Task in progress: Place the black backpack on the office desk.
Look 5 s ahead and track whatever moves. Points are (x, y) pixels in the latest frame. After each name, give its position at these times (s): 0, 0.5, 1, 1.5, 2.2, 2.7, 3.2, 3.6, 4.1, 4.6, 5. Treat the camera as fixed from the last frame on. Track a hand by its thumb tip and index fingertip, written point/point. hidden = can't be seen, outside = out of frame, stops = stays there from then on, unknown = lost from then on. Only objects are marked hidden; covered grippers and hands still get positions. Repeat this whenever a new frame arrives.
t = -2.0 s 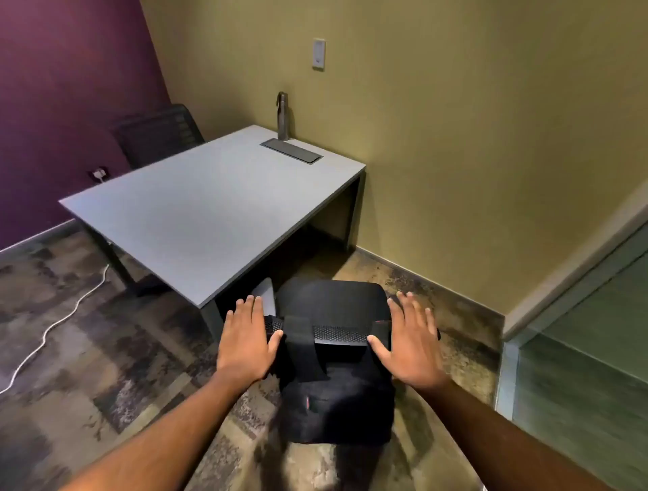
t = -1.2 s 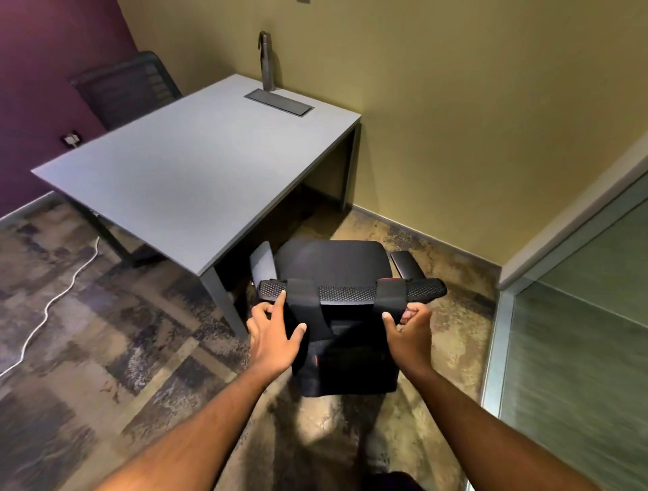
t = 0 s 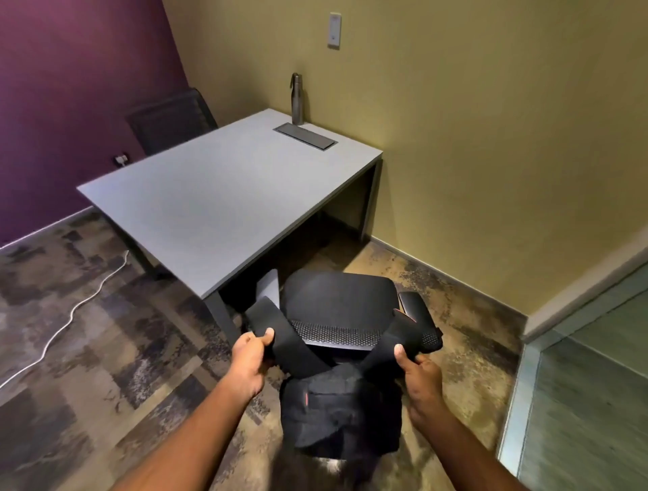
black backpack: (340, 408) (334, 397) (343, 411) (341, 427) (355, 462) (359, 454) (343, 444) (337, 456) (376, 447) (470, 454) (561, 422)
left hand: (274, 333)/(269, 335) (262, 302)/(257, 320) (257, 331)/(261, 325) (257, 345)/(252, 345) (320, 414)/(314, 403) (323, 409)/(333, 396) (339, 401)/(339, 391) (338, 401)/(334, 393) (324, 450)/(326, 369) (430, 389)/(425, 379) (525, 354)/(514, 349)
right hand: (392, 348)/(390, 347) (398, 328)/(401, 337) (428, 339)/(432, 341) (431, 374)/(430, 367) (413, 383)/(413, 379) (418, 381)/(414, 372) (410, 398)/(412, 396) (368, 443)/(389, 420) (423, 432)/(431, 438) (534, 444)/(546, 442) (636, 409)/(639, 410)

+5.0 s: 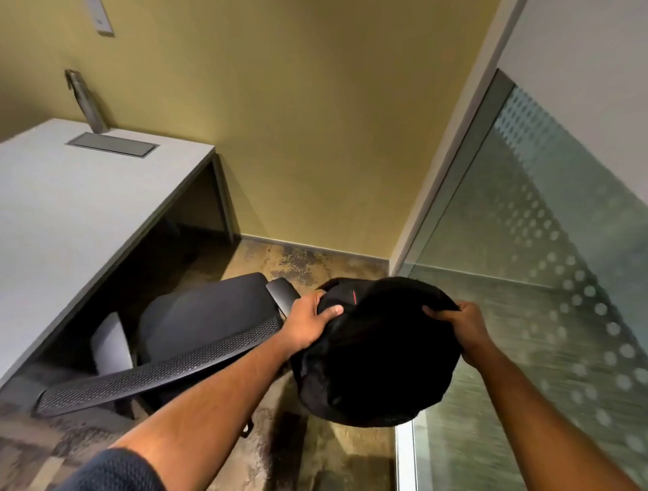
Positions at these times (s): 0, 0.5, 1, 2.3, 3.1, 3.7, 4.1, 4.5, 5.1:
black backpack: (376, 351) (382, 282) (362, 216) (262, 142) (185, 105) (157, 96) stops
left hand: (340, 307)/(334, 305) (350, 234)/(347, 238) (334, 177)/(333, 179) (227, 115)/(227, 121) (145, 60)/(147, 64) (121, 49)/(112, 51) (115, 42)/(113, 47) (118, 73)/(108, 77) (132, 93)/(114, 102)
right hand: (419, 316)/(425, 314) (419, 237)/(425, 240) (390, 176)/(395, 181) (268, 98)/(272, 109) (189, 64)/(196, 73) (164, 59)/(170, 68) (161, 60)/(167, 67) (163, 58)/(167, 65) (163, 71)/(184, 86)

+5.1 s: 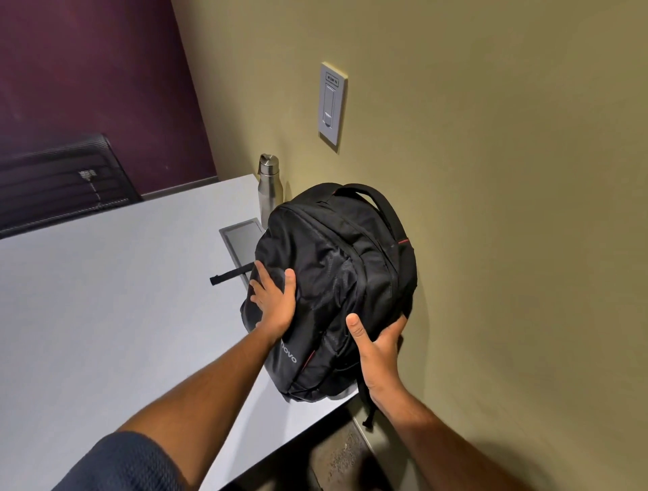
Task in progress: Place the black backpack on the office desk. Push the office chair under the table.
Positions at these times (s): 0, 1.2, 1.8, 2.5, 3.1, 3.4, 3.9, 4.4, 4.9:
left hand: (289, 269)/(258, 263) (279, 441)/(250, 405) outside unknown
right hand: (349, 315)/(396, 299) (320, 451)/(352, 422) outside unknown

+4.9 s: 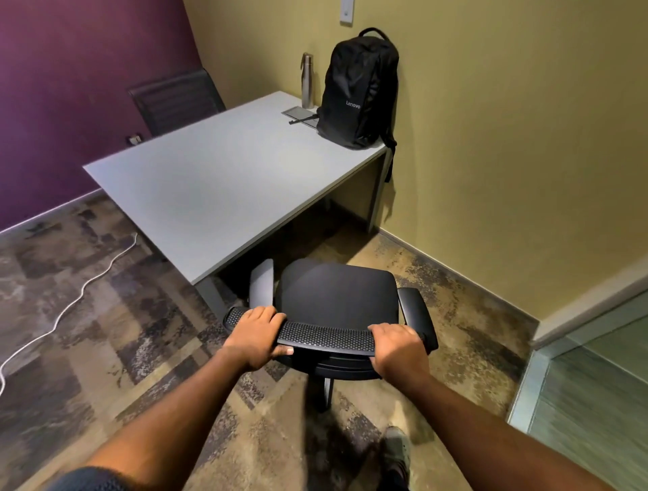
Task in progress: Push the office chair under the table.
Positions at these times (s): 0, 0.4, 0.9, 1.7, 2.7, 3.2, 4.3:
black mesh-back office chair: (332, 320) (342, 311) (359, 281) (380, 222) (375, 181) (359, 173) (346, 170)
left hand: (294, 347)/(283, 316) (294, 323)/(304, 312) (327, 294)/(330, 287) (362, 249)/(362, 240) (362, 200)/(356, 193) (342, 181)/(341, 181) (328, 187)/(324, 176)
right hand: (379, 363)/(377, 340) (401, 340)/(396, 327) (414, 291)/(402, 278) (427, 215)/(416, 212) (398, 168)/(389, 169) (381, 162)/(371, 162) (363, 157)/(353, 155)

